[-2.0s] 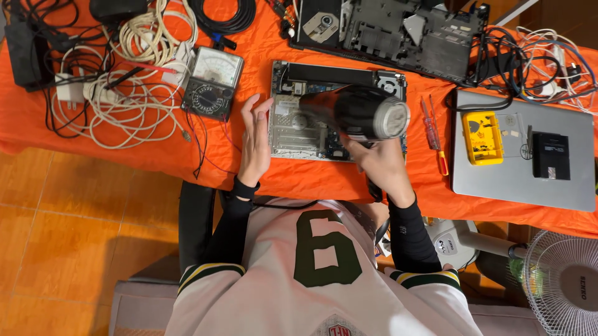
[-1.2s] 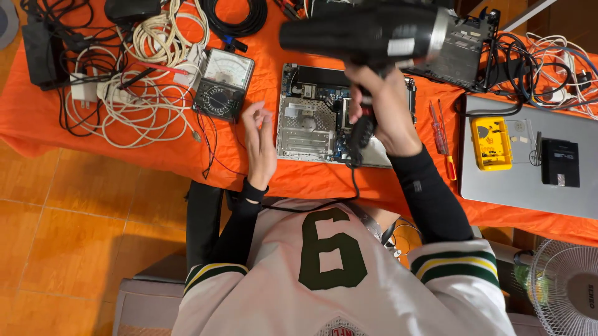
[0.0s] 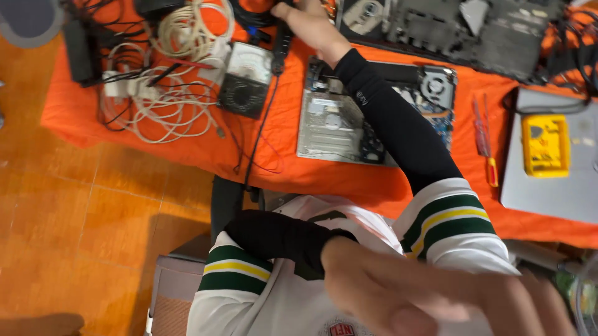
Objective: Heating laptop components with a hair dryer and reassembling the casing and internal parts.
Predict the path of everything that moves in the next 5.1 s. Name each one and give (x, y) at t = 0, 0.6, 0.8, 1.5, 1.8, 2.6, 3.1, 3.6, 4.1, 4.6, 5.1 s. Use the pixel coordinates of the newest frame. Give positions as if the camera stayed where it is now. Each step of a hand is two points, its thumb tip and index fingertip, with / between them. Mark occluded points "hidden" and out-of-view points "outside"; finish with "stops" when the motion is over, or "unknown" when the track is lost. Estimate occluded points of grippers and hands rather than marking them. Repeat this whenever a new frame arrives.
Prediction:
black hair dryer: (283, 23) outside stops
black laptop bottom cover: (472, 28) (472, 28) (472, 28) (472, 28) (481, 19) outside (521, 17) (451, 74) (411, 100) (403, 103) (404, 103)
left hand: (396, 316)/(460, 319) (310, 121)/(309, 114) (309, 118)/(297, 97) (315, 121)/(303, 104) (317, 121)/(307, 105) (314, 118)/(306, 104) (374, 118)/(361, 85) (360, 122)/(348, 86) (334, 120)/(321, 76) (326, 113)/(310, 77) (320, 111)/(314, 77)
right hand: (277, 10)/(279, 5) (436, 102)/(437, 83) (447, 130)/(455, 114) (456, 125)/(465, 113) (451, 63)/(462, 49) (552, 8)/outside outside (473, 149)/(475, 127) (480, 137)/(496, 111) (455, 134)/(480, 111) (454, 139)/(478, 116)

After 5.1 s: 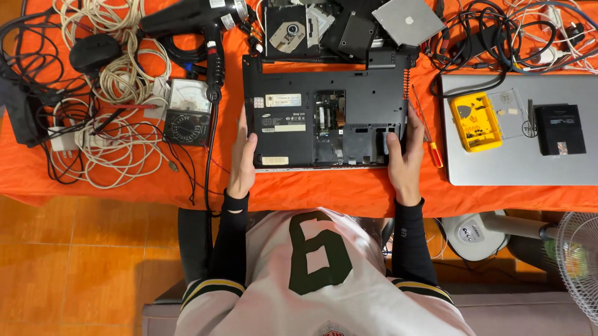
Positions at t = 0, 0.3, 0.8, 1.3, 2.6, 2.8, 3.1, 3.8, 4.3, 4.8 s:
left hand: (254, 134)/(247, 102) (250, 132)/(243, 101) (248, 129)/(244, 101) (250, 126)/(246, 102) (258, 127)/(245, 111) (257, 127)/(245, 112) (259, 128)/(245, 112) (261, 129)/(246, 113) (263, 129)/(244, 109) (269, 135)/(251, 113)
right hand: (391, 134)/(409, 109) (388, 135)/(408, 107) (382, 137)/(406, 109) (387, 137)/(405, 108) (387, 137)/(399, 110) (386, 136)/(398, 110) (386, 136)/(398, 110) (386, 134)/(397, 108) (385, 136)/(397, 112) (386, 137)/(399, 115)

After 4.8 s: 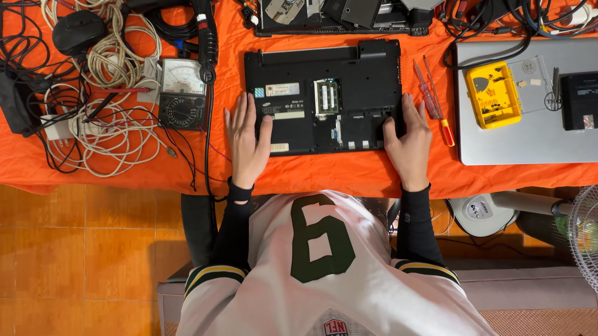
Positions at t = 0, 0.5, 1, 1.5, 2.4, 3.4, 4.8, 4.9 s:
left hand: (268, 119)/(249, 96) (281, 108)/(265, 79) (288, 96)/(272, 66) (297, 98)/(279, 66) (303, 97)/(281, 73) (320, 85)/(309, 49) (291, 111)/(265, 84) (291, 110)/(264, 82)
right hand: (392, 119)/(407, 95) (386, 103)/(402, 69) (368, 76)/(381, 42) (363, 78)/(369, 49) (362, 81)/(372, 55) (334, 57)/(344, 20) (371, 73)/(373, 52) (371, 72)/(372, 51)

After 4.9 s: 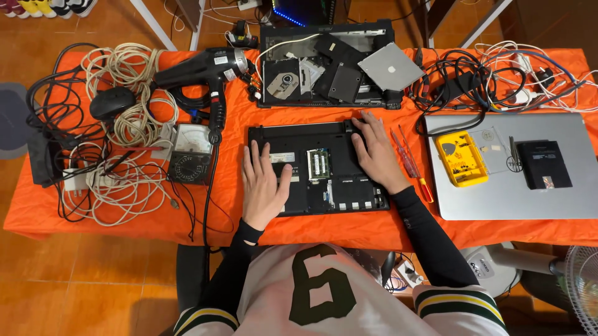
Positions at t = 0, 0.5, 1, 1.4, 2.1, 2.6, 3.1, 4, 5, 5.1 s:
left hand: (288, 167)/(264, 144) (287, 166)/(260, 143) (289, 168)/(262, 148) (290, 168)/(262, 149) (298, 175)/(275, 154) (309, 173)/(289, 149) (323, 174)/(298, 145) (278, 137)/(271, 130) (264, 131)/(259, 121) (265, 130)/(260, 119)
right hand: (355, 136)/(354, 119) (354, 134)/(355, 116) (353, 147)/(358, 126) (355, 158)/(362, 137) (357, 161)/(361, 142) (356, 162)/(363, 143) (350, 164)/(362, 139) (354, 141)/(355, 129) (361, 131)/(360, 120) (361, 131)/(359, 119)

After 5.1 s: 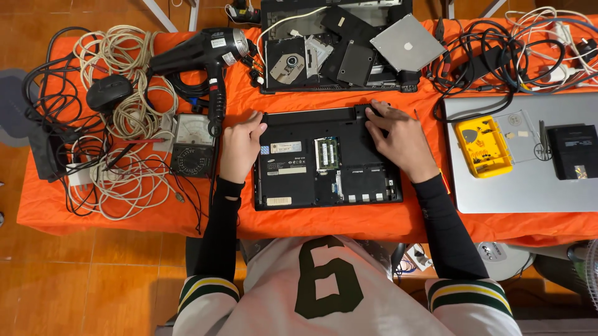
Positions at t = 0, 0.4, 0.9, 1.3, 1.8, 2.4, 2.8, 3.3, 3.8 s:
left hand: (265, 123)/(260, 111) (259, 124)/(252, 113) (275, 165)/(248, 143) (306, 171)/(282, 145) (334, 171)/(308, 139) (272, 166)/(256, 143) (249, 165)/(243, 145) (246, 164)/(242, 143) (252, 157)/(247, 140)
right hand: (368, 124)/(367, 111) (371, 122)/(366, 106) (368, 157)/(371, 136) (366, 155)/(372, 134) (359, 157)/(374, 135) (371, 156)/(375, 138) stops

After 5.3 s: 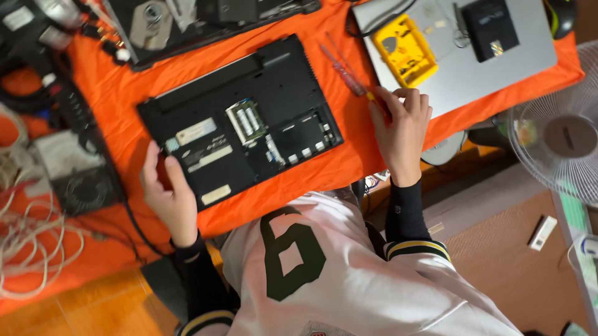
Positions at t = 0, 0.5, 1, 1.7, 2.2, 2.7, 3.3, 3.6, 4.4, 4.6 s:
red and yellow screwdriver: (373, 100) (441, 86) (535, 60) (435, 107) (366, 110) (370, 117) (354, 124) (353, 113) stops
left hand: (170, 159)/(155, 144) (166, 156)/(155, 139) (186, 153)/(157, 136) (177, 151)/(143, 131) (201, 149)/(164, 128) (194, 157)/(164, 133) (202, 146)/(183, 127) (203, 145)/(189, 127) (201, 145)/(188, 127) (192, 147)/(174, 124)
right hand: (373, 106)/(380, 88) (429, 81)/(438, 76) (550, 59)/(554, 43) (433, 103)/(434, 105) (359, 117)/(358, 117) (364, 119)/(360, 116) (346, 121)/(339, 110) (347, 118)/(339, 107) (346, 115)/(343, 90) (345, 115)/(342, 91)

